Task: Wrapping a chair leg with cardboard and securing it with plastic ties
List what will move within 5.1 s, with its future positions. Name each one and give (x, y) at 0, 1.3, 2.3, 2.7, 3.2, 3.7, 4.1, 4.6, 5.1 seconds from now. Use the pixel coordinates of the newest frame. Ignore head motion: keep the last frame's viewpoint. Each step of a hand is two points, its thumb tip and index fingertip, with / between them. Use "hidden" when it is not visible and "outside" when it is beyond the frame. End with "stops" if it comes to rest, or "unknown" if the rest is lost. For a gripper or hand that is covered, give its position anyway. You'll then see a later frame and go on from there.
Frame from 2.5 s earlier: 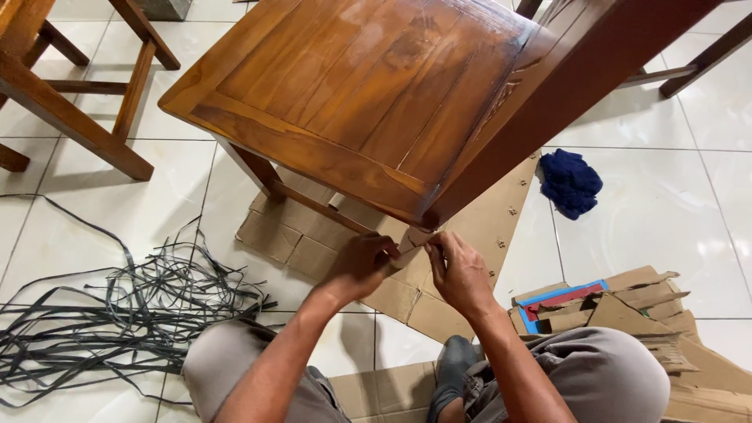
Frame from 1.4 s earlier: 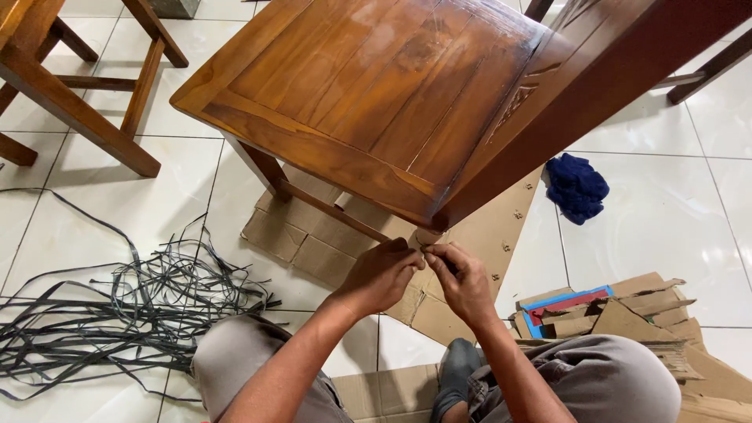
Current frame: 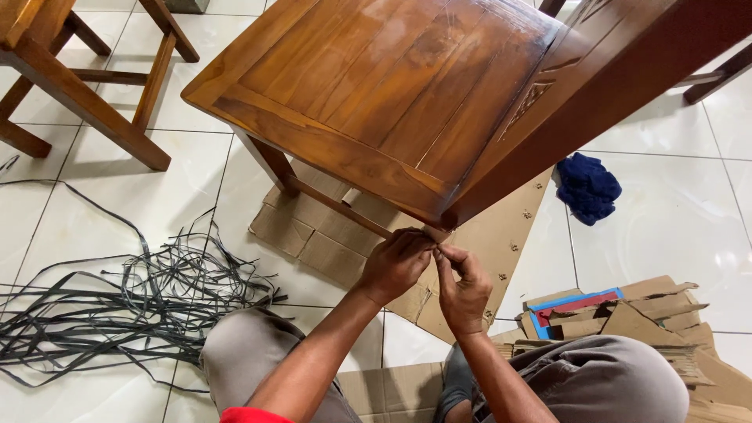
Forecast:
short black plastic tie: hidden hidden hidden hidden hidden hidden hidden (276, 294) (381, 332)
left hand: (431, 244)/(432, 245) (425, 251)/(429, 248) (419, 236)/(420, 242) (403, 232)/(405, 231) (326, 254)/(323, 248) (298, 321)/(289, 313) (280, 318)/(267, 309) (299, 309)/(296, 307) (376, 352)/(378, 350)
right hand: (440, 253)/(441, 253) (435, 256)/(434, 250) (446, 258)/(450, 255) (427, 276)/(427, 272) (385, 318)/(387, 317) (354, 338)/(357, 334) (350, 339)/(353, 334) (349, 331)/(353, 329) (367, 295)/(375, 296)

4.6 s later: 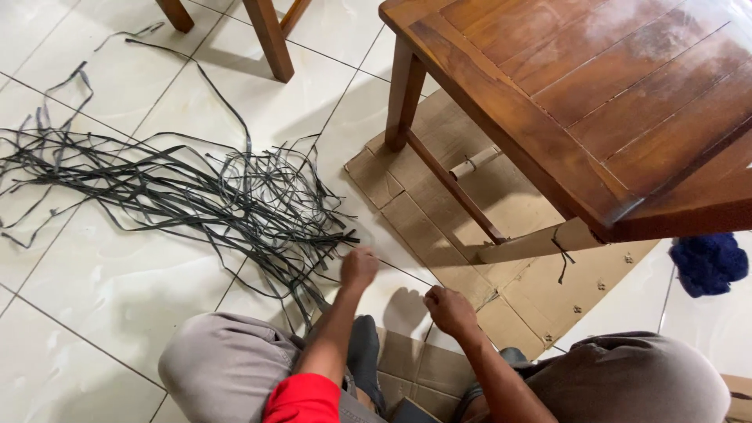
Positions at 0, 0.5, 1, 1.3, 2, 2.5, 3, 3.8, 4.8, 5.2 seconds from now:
short black plastic tie: (358, 239) (459, 313) (514, 274) (551, 253) (539, 241) (531, 248) (530, 248) (518, 256) (519, 273) (526, 272)
left hand: (376, 260)/(371, 257) (452, 329)/(450, 327) (487, 301)/(485, 299) (526, 239)/(527, 228) (530, 236)/(534, 233) (519, 237)/(514, 237) (517, 237)/(516, 235) (507, 256)/(506, 255) (529, 272)/(524, 274) (527, 273)/(523, 276)
right hand: (428, 299)/(429, 299) (458, 273)/(459, 276) (523, 291)/(520, 300) (577, 268)/(569, 268) (559, 247)/(554, 249) (548, 255)/(546, 252) (559, 254)/(555, 247) (541, 264)/(536, 262) (517, 287)/(513, 280) (529, 278)/(526, 274)

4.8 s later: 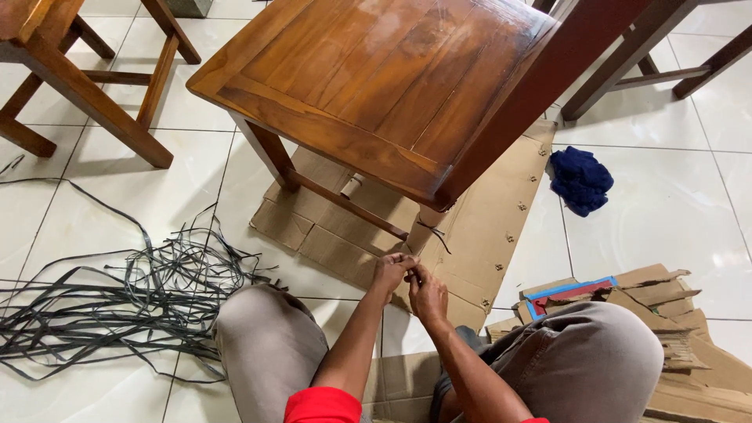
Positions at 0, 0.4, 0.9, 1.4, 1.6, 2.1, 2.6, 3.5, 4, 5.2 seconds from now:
short black plastic tie: (410, 266) (416, 263) (413, 258) (412, 257) (412, 256) (409, 253) (411, 255) (409, 254) (413, 249) (415, 251)
left hand: (417, 261)/(414, 264) (416, 263)/(413, 267) (410, 271)/(412, 266) (409, 267)/(411, 258) (407, 269)/(407, 265) (404, 250)/(404, 256) (396, 247)/(407, 251) (403, 252)/(401, 254) (401, 244)/(400, 246) (400, 245)/(402, 250)
right hand: (413, 278)/(409, 273) (420, 266)/(419, 263) (414, 258)/(414, 259) (420, 258)/(419, 256) (416, 262)/(414, 258) (413, 258)/(414, 260) (414, 258)/(417, 255) (413, 261)/(414, 255) (428, 256)/(427, 255) (429, 256)/(429, 260)

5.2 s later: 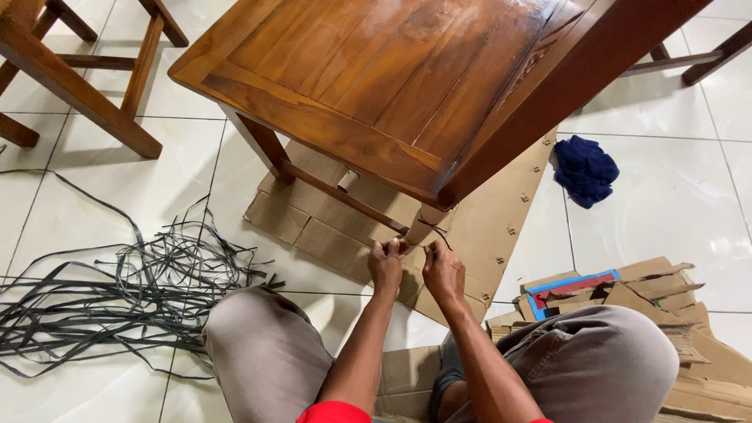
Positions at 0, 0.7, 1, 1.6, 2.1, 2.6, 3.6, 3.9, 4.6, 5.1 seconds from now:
left hand: (397, 239)/(399, 244) (415, 253)/(413, 255) (414, 256)/(413, 254) (408, 260)/(411, 252) (405, 258)/(409, 252) (402, 244)/(405, 244) (408, 247)/(408, 249) stops
right hand: (427, 251)/(427, 254) (413, 259)/(409, 259) (414, 260)/(410, 261) (418, 249)/(416, 252) stops

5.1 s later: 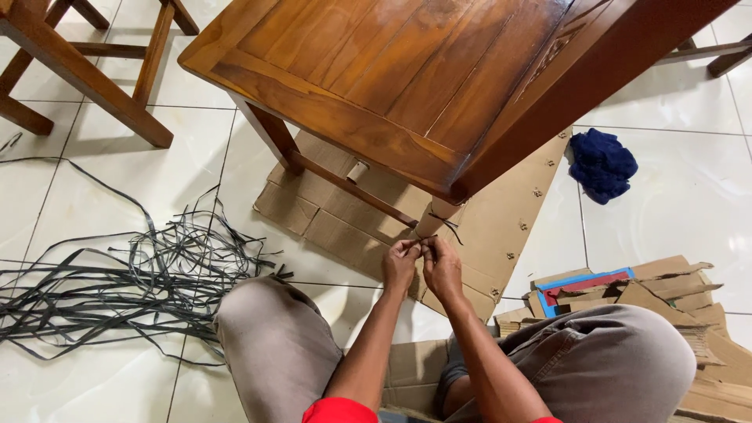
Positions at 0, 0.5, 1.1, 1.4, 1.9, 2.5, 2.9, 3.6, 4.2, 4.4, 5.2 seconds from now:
left hand: (417, 248)/(418, 243) (414, 241)/(415, 239) (412, 238)/(411, 238) (400, 248)/(399, 246) (354, 289)/(352, 283) (292, 310)/(285, 303) (244, 311)/(235, 307) (242, 318)/(234, 313) (256, 302)/(248, 292) (259, 285)/(251, 272) (299, 270)/(299, 263)
right hand: (424, 248)/(423, 246) (428, 249)/(429, 245) (428, 258)/(433, 255) (413, 280)/(416, 277) (381, 308)/(381, 302) (338, 323)/(336, 310) (324, 332)/(326, 317) (325, 331)/(327, 317) (327, 337)/(329, 317) (326, 342)/(328, 316) (333, 330)/(334, 314)

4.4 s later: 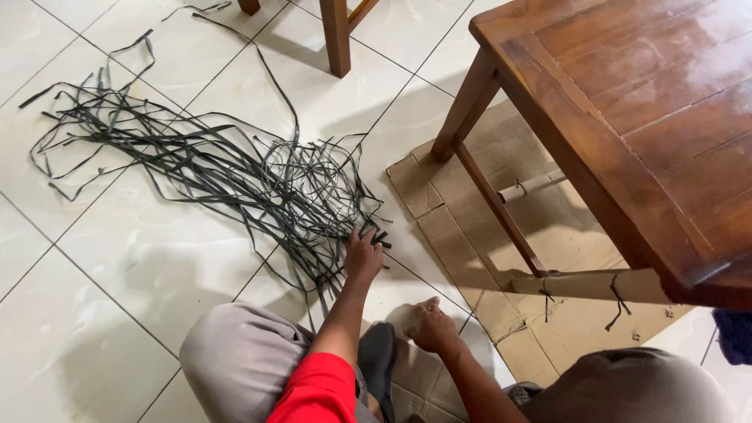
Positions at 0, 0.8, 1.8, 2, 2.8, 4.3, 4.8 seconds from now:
short black plastic tie: hidden (404, 230) (544, 320) (583, 339) (535, 300) (530, 302) (526, 304)
left hand: (377, 246)/(374, 230) (414, 252)/(415, 246) (495, 360)/(499, 366) (504, 349)/(509, 353) (516, 302)/(515, 289) (508, 298)/(507, 296) (511, 305)/(507, 306)
right hand: (407, 330)/(417, 308) (420, 324)/(424, 309) (541, 340)/(536, 347) (577, 358)/(569, 362) (560, 301)/(552, 308) (555, 307)/(552, 303) (527, 326)/(532, 313)

